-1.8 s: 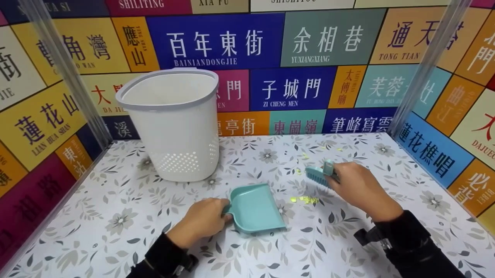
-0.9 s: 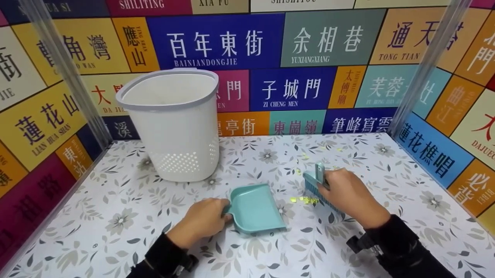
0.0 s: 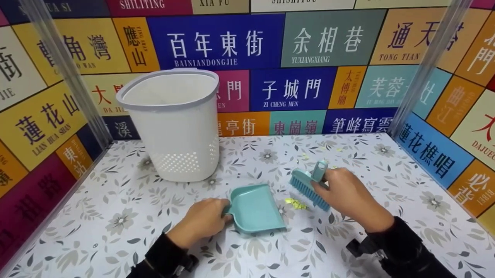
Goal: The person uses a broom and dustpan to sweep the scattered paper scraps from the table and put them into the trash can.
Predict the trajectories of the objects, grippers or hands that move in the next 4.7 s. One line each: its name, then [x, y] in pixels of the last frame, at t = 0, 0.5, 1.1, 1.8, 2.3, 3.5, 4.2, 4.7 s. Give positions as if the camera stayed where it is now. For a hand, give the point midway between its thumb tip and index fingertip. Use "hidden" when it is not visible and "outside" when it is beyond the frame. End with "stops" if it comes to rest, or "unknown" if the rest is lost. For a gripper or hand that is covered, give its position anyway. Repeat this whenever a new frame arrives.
teal hand broom: [311, 185] [315, 183] [299, 191] [307, 187] [306, 188] [284, 202] [304, 191] [294, 197]
pile of yellow paper scraps: [295, 204] [295, 204] [294, 204] [288, 207] [288, 207] [282, 215] stops
right hand: [320, 182] [327, 183] [311, 195] [315, 184] [318, 190] [297, 200] [317, 191] [306, 198]

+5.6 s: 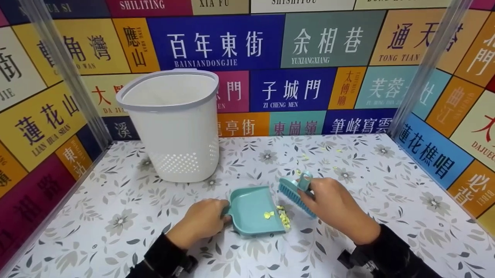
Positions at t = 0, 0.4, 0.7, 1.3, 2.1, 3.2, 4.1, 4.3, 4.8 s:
teal hand broom: [297, 192] [297, 196] [285, 202] [279, 202] [287, 200] [274, 211] [286, 201] [288, 201] [270, 217]
pile of yellow paper scraps: [282, 218] [282, 218] [281, 219] [274, 220] [273, 222] [265, 225] [265, 224] [265, 224] [256, 227]
right hand: [308, 192] [308, 197] [297, 204] [286, 197] [300, 204] [281, 204] [294, 198] [298, 202] [278, 211]

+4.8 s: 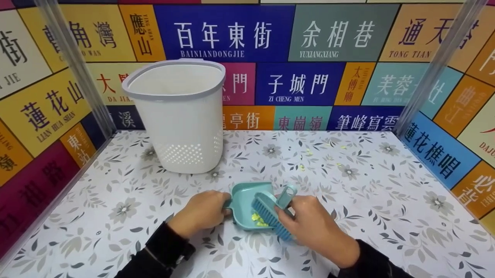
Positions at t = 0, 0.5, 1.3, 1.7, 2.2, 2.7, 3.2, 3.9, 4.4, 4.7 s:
teal dustpan: [253, 206] [255, 207] [254, 206] [253, 207] [255, 206] [256, 206] [256, 198] [253, 145] [225, 82] [188, 62]
teal hand broom: [274, 211] [294, 193] [269, 211] [274, 201] [303, 195] stops
pile of yellow paper scraps: [259, 220] [258, 219] [255, 221] [250, 222] [250, 222] [250, 222] [251, 214] [248, 159] [219, 132] [202, 116]
left hand: [233, 208] [234, 208] [234, 208] [234, 209] [234, 209] [234, 208] [235, 200] [228, 148] [201, 89] [166, 73]
right hand: [282, 205] [302, 187] [278, 214] [284, 191] [313, 183] stops

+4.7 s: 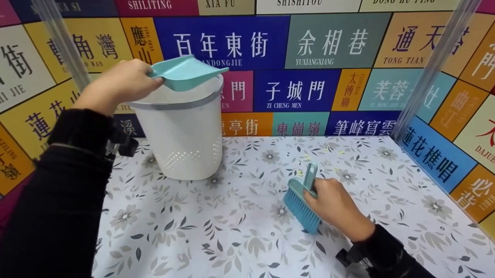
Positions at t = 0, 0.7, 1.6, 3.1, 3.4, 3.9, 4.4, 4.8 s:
teal dustpan: [186, 73] [154, 71] [170, 66] [177, 65] [219, 98] [244, 146] [261, 178] [264, 192]
pile of yellow paper scraps: [200, 124] [162, 89] hidden hidden hidden hidden hidden hidden
left hand: [165, 83] [133, 80] [142, 62] [157, 84] [194, 116] [221, 156] [238, 183] [241, 196]

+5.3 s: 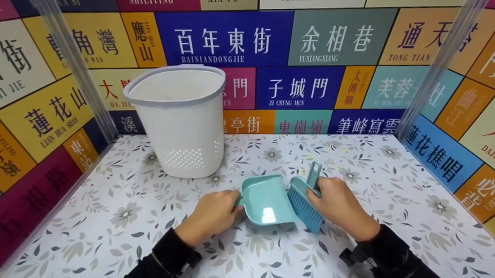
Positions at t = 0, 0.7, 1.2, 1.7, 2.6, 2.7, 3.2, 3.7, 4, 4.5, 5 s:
teal hand broom: [305, 198] [305, 197] [303, 198] [330, 174] [358, 146] [356, 147] [351, 144] [340, 156] [336, 164] [332, 167] [342, 140]
small yellow paper scraps: [321, 156] [321, 156] [321, 156] [321, 156] [321, 156] [321, 156] [321, 156] [321, 159] [318, 161] [312, 164] [313, 166]
right hand: [313, 187] [313, 187] [311, 189] [337, 167] [369, 150] [369, 151] [358, 148] [354, 160] [348, 166] [346, 163] [357, 143]

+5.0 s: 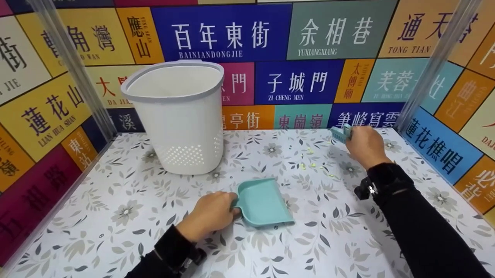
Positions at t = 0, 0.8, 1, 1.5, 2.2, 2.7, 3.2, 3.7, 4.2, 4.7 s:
teal hand broom: [342, 134] [334, 141] [329, 146] [325, 156] [331, 138] [326, 145] [321, 150] [323, 157] [327, 152] [317, 152]
small yellow paper scraps: [314, 161] [314, 161] [312, 160] [312, 162] [311, 163] [311, 163] [311, 164] [309, 167] stops
right hand: [358, 137] [346, 143] [342, 146] [338, 157] [339, 139] [338, 144] [332, 148] [332, 154] [333, 146] [326, 149]

